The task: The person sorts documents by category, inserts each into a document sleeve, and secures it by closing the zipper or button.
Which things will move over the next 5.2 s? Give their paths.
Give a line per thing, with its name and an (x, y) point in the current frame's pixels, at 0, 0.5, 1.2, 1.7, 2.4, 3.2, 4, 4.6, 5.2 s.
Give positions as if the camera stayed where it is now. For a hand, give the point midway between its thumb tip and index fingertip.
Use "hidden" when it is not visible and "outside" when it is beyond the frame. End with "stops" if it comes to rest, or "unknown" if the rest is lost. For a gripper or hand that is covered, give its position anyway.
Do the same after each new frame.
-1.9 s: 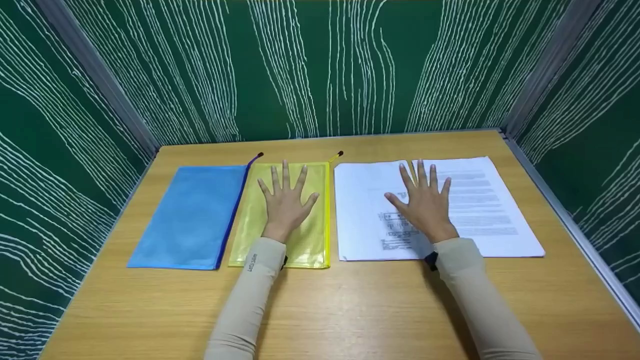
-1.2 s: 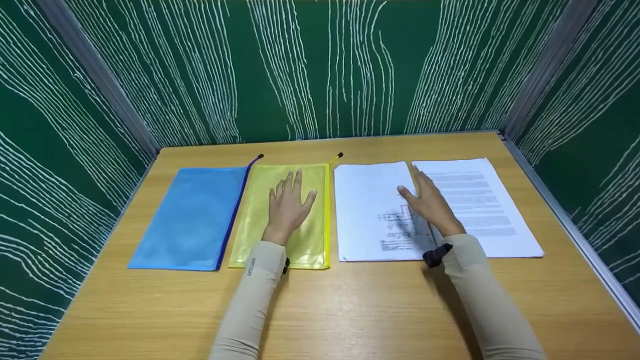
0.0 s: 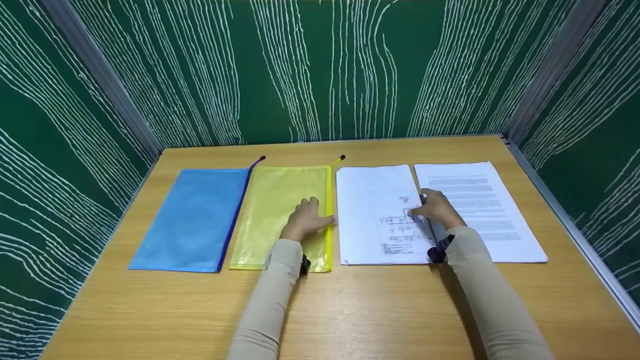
stack of papers with technical diagram: (382, 214) (381, 214) (382, 212) (381, 213) (380, 214) (380, 203) (371, 206) (370, 210) (367, 211)

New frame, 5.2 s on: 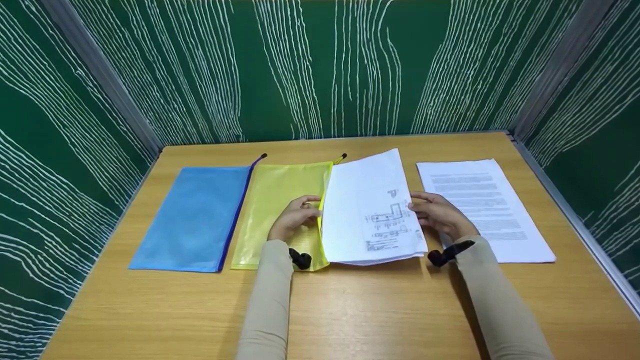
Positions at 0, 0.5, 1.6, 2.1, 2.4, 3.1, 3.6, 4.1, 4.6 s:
stack of papers with technical diagram: (370, 210) (369, 207) (362, 207) (357, 208) (352, 210) (344, 210) (339, 211) (334, 212) (329, 213)
right hand: (420, 197) (419, 193) (412, 192) (407, 196) (404, 198) (395, 200) (390, 201) (384, 202) (379, 204)

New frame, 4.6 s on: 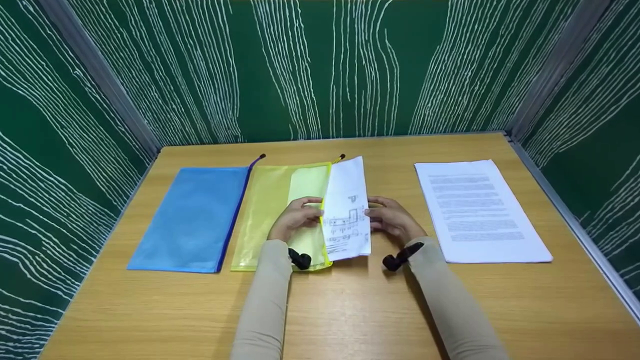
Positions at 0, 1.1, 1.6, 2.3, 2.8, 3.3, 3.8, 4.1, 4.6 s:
stack of papers with technical diagram: (328, 213) (316, 214) (311, 214) (306, 215) (301, 217) (297, 217) stops
right hand: (377, 204) (365, 205) (360, 205) (356, 206) (350, 209) (348, 209) (345, 212) stops

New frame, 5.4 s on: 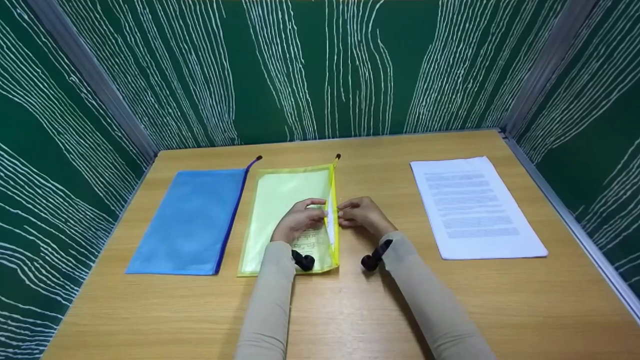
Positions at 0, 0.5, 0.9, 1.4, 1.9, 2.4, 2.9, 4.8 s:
yellow zippered document sleeve: (292, 219) (292, 219) (294, 221) (297, 223) (301, 227) stops
left hand: (340, 206) (344, 208) (346, 210) (352, 213) (357, 212) (347, 195) (345, 188) unknown
right hand: (352, 210) (357, 208) (363, 207) (369, 205) (374, 198) (375, 186) (374, 175) (347, 162)

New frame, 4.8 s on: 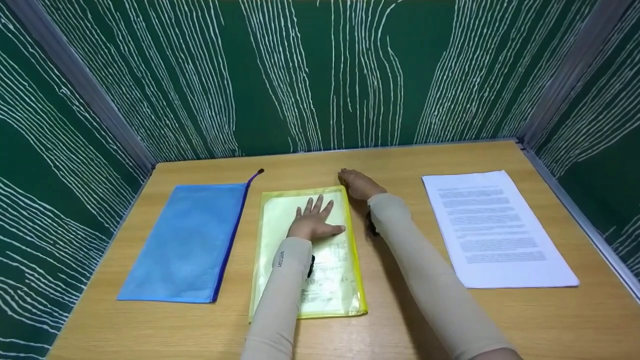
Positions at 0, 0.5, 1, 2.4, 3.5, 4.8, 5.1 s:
right hand: (354, 176) (364, 185) (372, 183) (378, 195) (377, 200) (382, 208) (382, 210)

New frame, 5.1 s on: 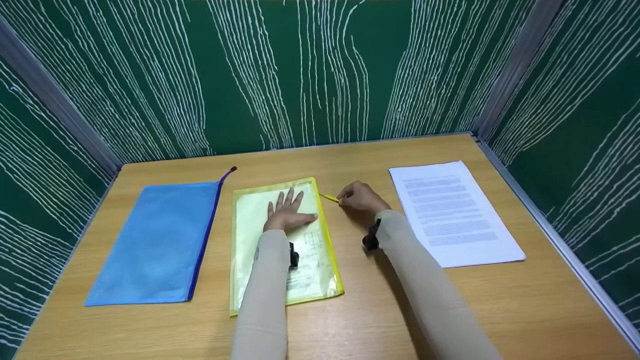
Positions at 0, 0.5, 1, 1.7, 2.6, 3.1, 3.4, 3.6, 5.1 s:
right hand: (352, 201) (352, 203) (354, 207) (355, 211) (358, 217) (362, 222) (365, 224) (365, 227) (384, 247)

